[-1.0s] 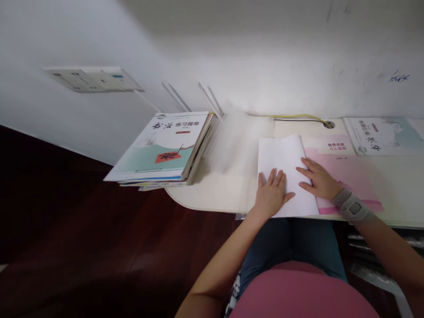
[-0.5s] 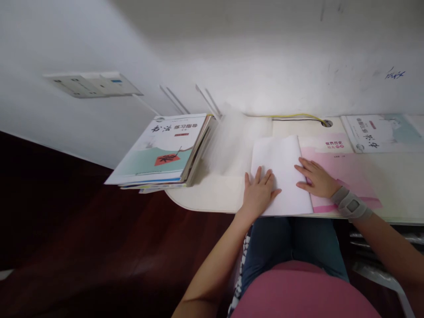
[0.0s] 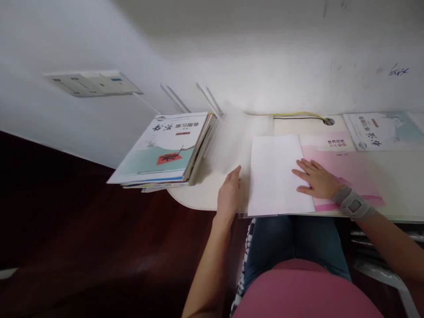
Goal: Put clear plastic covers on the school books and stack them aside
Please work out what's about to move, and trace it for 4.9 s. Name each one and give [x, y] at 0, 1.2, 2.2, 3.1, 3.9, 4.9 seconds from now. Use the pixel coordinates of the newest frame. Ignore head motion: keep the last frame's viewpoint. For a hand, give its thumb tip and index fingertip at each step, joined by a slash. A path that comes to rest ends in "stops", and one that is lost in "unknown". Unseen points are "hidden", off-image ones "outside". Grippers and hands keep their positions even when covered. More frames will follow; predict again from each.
pink history book in clear cover: [309, 173] [324, 178] [323, 171] [324, 174] [314, 170] [315, 170]
left hand: [236, 183]/[241, 168] [291, 157]/[290, 131] [296, 170]/[288, 154] [323, 174]/[319, 160] unknown
right hand: [297, 189]/[293, 171] [325, 201]/[321, 183] [365, 160]/[366, 154] [357, 148]/[358, 144] [354, 142]/[353, 148] [347, 142]/[343, 140]

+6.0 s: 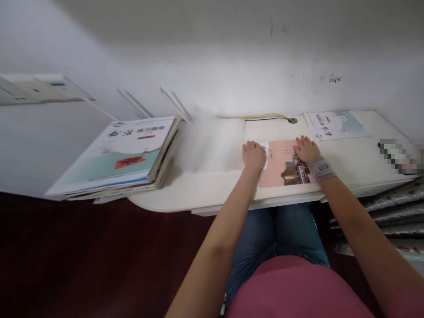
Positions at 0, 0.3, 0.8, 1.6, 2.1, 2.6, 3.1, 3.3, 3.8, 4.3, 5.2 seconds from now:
left hand: [263, 149]/[258, 143] [291, 153]/[287, 145] unknown

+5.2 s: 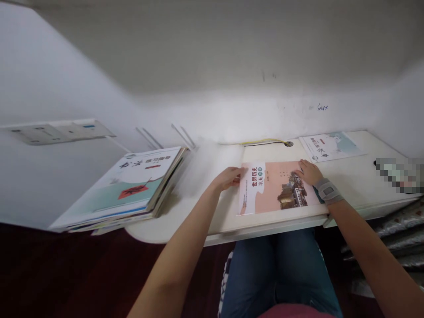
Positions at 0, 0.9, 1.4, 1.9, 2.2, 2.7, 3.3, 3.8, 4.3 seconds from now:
pink history book in clear cover: [280, 186] [320, 138] [325, 141] [330, 144] stops
clear plastic book cover: hidden hidden hidden hidden hidden [214, 172] [264, 158] [273, 179] [275, 182]
left hand: [250, 170]/[246, 174] [288, 146]/[289, 142] unknown
right hand: [296, 171]/[298, 162] [323, 164]/[324, 162] [319, 164]/[320, 161] [321, 164]/[323, 161] [323, 164]/[324, 160] [323, 164]/[323, 160] [292, 174]/[294, 161] [321, 200]/[310, 193] [330, 200]/[320, 193]

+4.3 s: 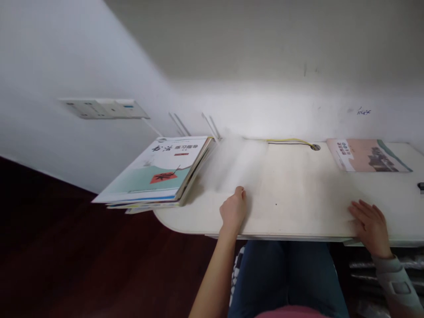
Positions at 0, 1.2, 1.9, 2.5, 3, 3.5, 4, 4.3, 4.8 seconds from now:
white and green calligraphy book: [158, 169] [154, 176] [180, 135] [273, 178] [265, 185] [264, 186] [264, 187] [264, 186] [269, 184]
left hand: [243, 193]/[242, 192] [180, 179]/[180, 169] [151, 176]/[138, 150] [256, 181]/[255, 170] [245, 189]/[245, 180] [241, 192]/[245, 183] [240, 194]/[238, 188] [240, 193]/[239, 187] [291, 209]/[293, 182]
right hand: [360, 218]/[348, 208] [361, 214]/[356, 204] [352, 212]/[350, 204] [350, 211]/[347, 205] [351, 211]/[348, 207] [351, 210]/[349, 207] [352, 211]/[349, 207] [351, 211]/[349, 207] [341, 209]/[341, 202]

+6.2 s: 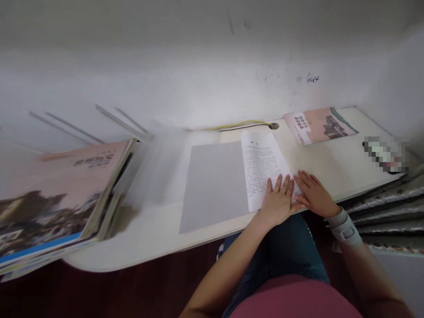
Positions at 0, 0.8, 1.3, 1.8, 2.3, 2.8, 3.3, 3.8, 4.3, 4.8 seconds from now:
left hand: [302, 203]/[294, 181] [292, 197]/[291, 187] [276, 149]/[277, 141] [277, 149]/[278, 141] [263, 189]/[256, 167] [267, 190]/[259, 169] [265, 186]/[258, 169] [267, 176]/[259, 162] [260, 159]/[252, 145] [264, 162]/[256, 151]
right hand: [294, 196]/[293, 177] [295, 192]/[294, 179] [294, 192]/[292, 180] [293, 192]/[291, 180] [299, 184]/[302, 169] [302, 163]/[299, 154] [311, 163]/[306, 154] stops

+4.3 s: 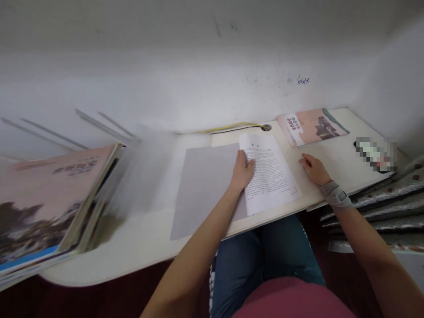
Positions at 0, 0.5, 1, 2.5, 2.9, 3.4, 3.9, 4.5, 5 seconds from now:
white and green calligraphy book: [237, 183] [238, 183] [237, 183] [242, 182] [244, 180] [250, 178] [249, 177] [255, 180] [256, 178]
left hand: [252, 161]/[244, 148] [257, 165]/[248, 153] [262, 169]/[257, 157] [260, 205]/[270, 191] [270, 207]/[278, 191] [193, 191]/[185, 178] [180, 186]/[183, 176] [189, 194]/[181, 179] [207, 188]/[210, 178]
right hand: [304, 164]/[299, 154] [305, 164]/[300, 155] [306, 164]/[301, 154] [303, 162]/[300, 156] [303, 163]/[300, 156] [306, 161]/[305, 149] [267, 201]/[263, 188] [275, 201]/[271, 187] [275, 200]/[270, 186]

